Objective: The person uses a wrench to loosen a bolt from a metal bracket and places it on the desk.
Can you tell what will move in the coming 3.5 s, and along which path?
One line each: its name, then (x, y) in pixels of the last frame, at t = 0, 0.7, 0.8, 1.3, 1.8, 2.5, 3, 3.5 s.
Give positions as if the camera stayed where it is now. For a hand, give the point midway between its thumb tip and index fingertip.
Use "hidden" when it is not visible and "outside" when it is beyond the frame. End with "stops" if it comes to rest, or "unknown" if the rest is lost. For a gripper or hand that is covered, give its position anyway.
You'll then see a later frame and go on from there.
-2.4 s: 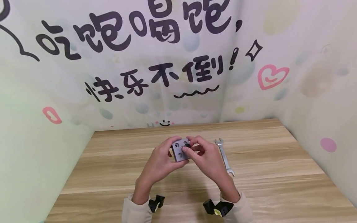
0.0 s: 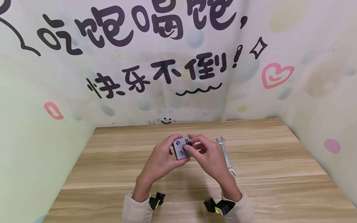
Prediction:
gray square metal bracket: (182, 148) (181, 148) (181, 148) (182, 148) (183, 150) (182, 160) (182, 162) hidden
black bolt: (189, 144) (187, 144) (187, 145) (188, 145) (195, 144) (198, 162) (198, 165) hidden
left hand: (185, 148) (184, 148) (184, 148) (185, 148) (185, 150) (184, 158) (184, 160) unknown
right hand: (187, 147) (186, 143) (186, 142) (188, 141) (195, 142) (197, 159) (197, 161) unknown

